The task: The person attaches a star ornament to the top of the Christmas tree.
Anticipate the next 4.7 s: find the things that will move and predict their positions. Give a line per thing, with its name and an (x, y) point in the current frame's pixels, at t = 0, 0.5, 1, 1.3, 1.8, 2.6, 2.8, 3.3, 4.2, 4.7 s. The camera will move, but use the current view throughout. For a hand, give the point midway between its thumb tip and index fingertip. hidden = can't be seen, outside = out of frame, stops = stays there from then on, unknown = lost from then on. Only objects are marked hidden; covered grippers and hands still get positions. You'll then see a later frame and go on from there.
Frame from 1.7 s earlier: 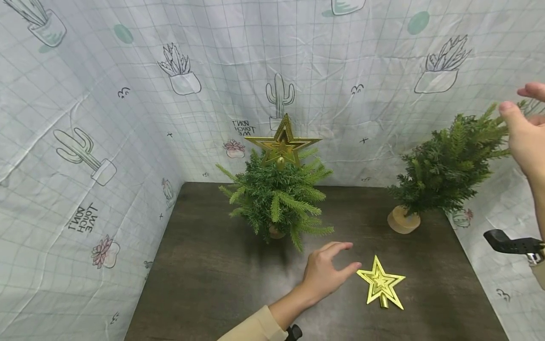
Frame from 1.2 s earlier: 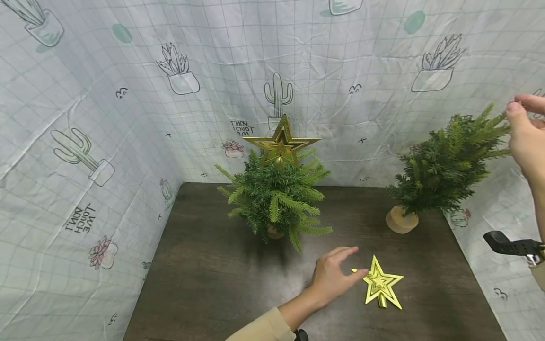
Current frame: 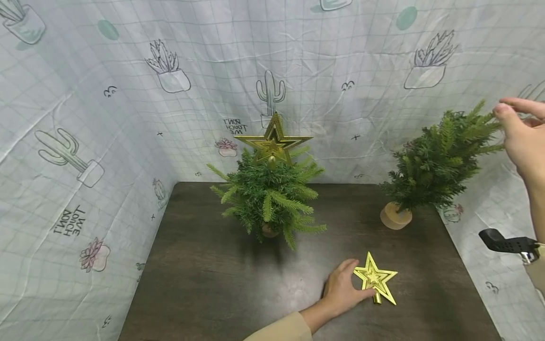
gold star tree topper: (373, 278) (374, 278) (373, 278) (373, 277) (374, 278) (374, 278) (374, 277) (374, 273) (373, 268) (371, 262)
left hand: (375, 273) (377, 275) (382, 280) (382, 282) (382, 281) (375, 268) (374, 267) (374, 265) (370, 260) (369, 255)

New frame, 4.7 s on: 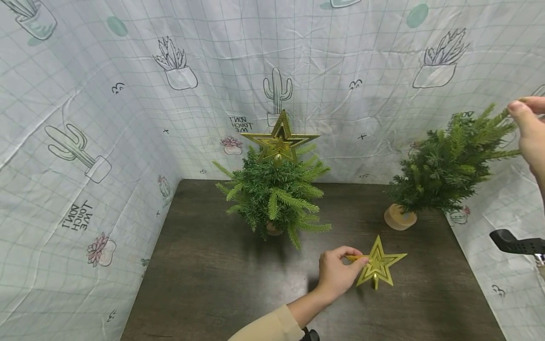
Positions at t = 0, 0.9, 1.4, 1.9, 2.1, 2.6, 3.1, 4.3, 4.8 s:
gold star tree topper: (377, 262) (374, 254) (373, 250) (370, 246) (368, 244) (364, 240) (359, 234) (354, 229) (355, 226)
small Christmas tree with wooden base: (442, 168) (439, 172) (430, 174) (416, 175) (412, 176) (400, 176) (389, 175) (374, 175) (373, 174)
left hand: (374, 255) (370, 248) (368, 246) (362, 242) (360, 241) (357, 237) (351, 234) (347, 228) (346, 224)
right hand: (522, 100) (519, 102) (507, 103) (482, 106) (477, 107) (460, 110) (443, 114) (418, 122) (417, 118)

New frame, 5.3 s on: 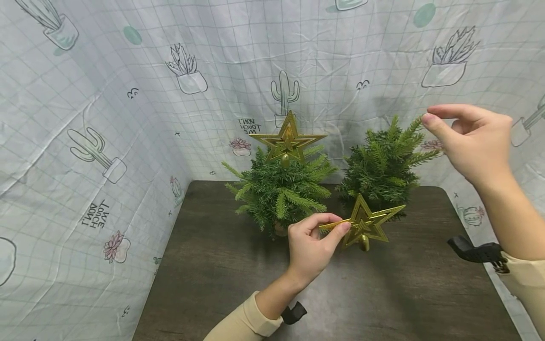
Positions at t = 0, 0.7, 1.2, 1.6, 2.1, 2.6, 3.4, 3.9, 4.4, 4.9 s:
gold star tree topper: (363, 223) (367, 224) (368, 220) (368, 217) (368, 208) (369, 197) (367, 176) (374, 161) (383, 147) (392, 135)
left hand: (354, 222) (357, 222) (357, 219) (357, 217) (358, 208) (359, 197) (357, 174) (363, 160) (371, 146) (378, 135)
right hand: (434, 116) (448, 125) (442, 142) (436, 151) (438, 154) (440, 156) (441, 158) stops

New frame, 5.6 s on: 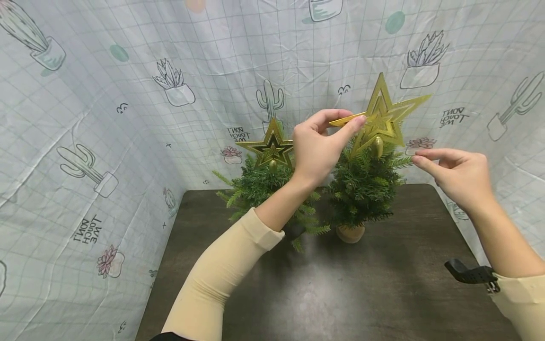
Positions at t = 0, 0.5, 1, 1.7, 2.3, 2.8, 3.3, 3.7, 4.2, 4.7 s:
gold star tree topper: (381, 116) (391, 100) (404, 86) (408, 75) (413, 80) (407, 89) (408, 92) (406, 90) (408, 90) (420, 95)
left hand: (367, 119) (376, 105) (389, 90) (392, 78) (397, 81) (395, 87) (397, 89) (396, 86) (390, 79) (373, 75)

